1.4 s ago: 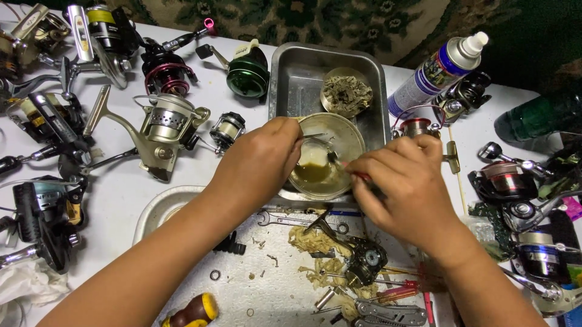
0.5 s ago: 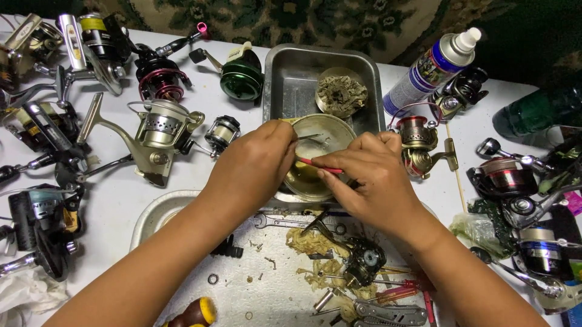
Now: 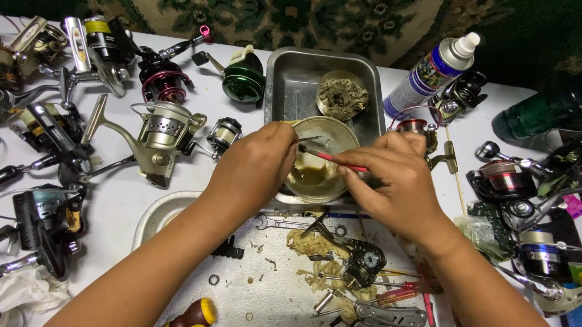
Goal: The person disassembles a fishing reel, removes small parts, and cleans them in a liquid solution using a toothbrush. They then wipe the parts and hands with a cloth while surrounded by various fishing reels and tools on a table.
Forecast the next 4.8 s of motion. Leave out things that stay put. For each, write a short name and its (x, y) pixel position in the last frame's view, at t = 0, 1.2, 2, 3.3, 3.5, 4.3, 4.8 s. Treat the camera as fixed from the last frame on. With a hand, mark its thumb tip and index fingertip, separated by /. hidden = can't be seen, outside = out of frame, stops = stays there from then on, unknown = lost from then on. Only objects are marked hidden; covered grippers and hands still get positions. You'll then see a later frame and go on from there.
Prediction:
round translucent plastic bowl: (319, 159) (315, 153) (309, 144) stops
black disassembled reel body: (361, 259) (361, 259) (361, 259) (382, 283) (352, 264) (327, 239) (329, 248)
left hand: (297, 147)/(289, 149) (288, 142)/(286, 139) (286, 132)/(282, 116) (323, 283)/(331, 254) (345, 315)/(344, 243) (313, 283)/(324, 227) (304, 254)/(309, 207)
right hand: (339, 171)/(334, 157) (337, 172)/(334, 161) (354, 168)/(363, 112) outside/(366, 285) (349, 306)/(336, 264) (352, 275)/(362, 228) (347, 268)/(339, 250)

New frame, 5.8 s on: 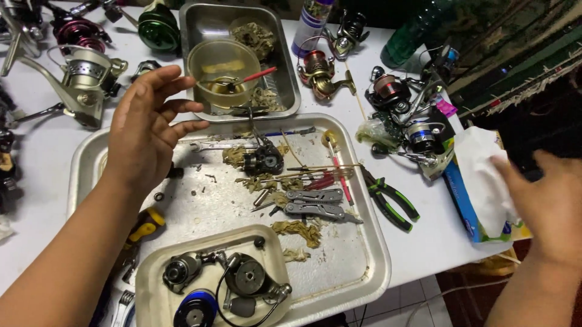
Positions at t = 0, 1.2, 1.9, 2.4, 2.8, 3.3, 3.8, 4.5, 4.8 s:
white tissue: (486, 177) (551, 133) (166, 128) (177, 125) (207, 93) (208, 85) (199, 167) (189, 85) (173, 112)
left hand: (144, 85)/(176, 73) (123, 75)/(180, 64) (134, 79)/(175, 111) (158, 95)/(184, 68) (116, 98)/(219, 83) (247, 160)/(249, 108) (254, 173)/(265, 149) (208, 141)/(230, 71) (191, 160)/(225, 116)
right hand: (494, 157)/(538, 154) outside (208, 149)/(199, 136) (196, 142)/(192, 127) (230, 97)/(226, 99) (234, 94)/(231, 85) (230, 158)/(225, 168) (221, 114)/(186, 84) (202, 151)/(180, 138)

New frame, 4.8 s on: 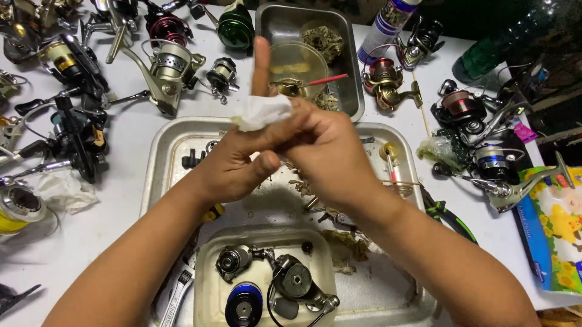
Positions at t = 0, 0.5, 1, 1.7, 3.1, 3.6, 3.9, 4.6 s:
white tissue: (264, 112) (281, 112) (293, 88) (282, 44) (270, 95) (344, 135) (384, 192) (379, 199)
left hand: (274, 160)/(307, 119) (249, 189)/(262, 68) (249, 183)/(215, 66) (258, 185)/(225, 79) (157, 88)/(251, 33) (234, 75)/(244, 37) (207, 58)/(225, 83) (136, 117)/(225, 97)
right hand: (276, 150)/(261, 136) (292, 120)/(280, 109) (300, 96)/(290, 96) (292, 62)/(284, 40) (296, 109)/(281, 98) (353, 155)/(353, 142) (406, 193)/(386, 187) (432, 166)/(393, 151)

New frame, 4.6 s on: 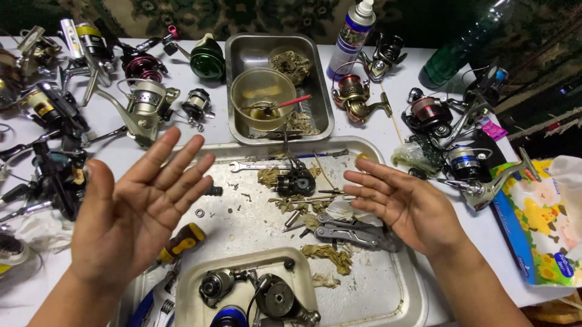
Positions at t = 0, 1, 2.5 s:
white tissue: (350, 211) (250, 166) (253, 204)
left hand: (92, 162)/(181, 133) (239, 177)/(243, 167) (278, 199)/(269, 124)
right hand: (394, 176)/(359, 163) (259, 191)/(247, 180) (243, 241)/(236, 224)

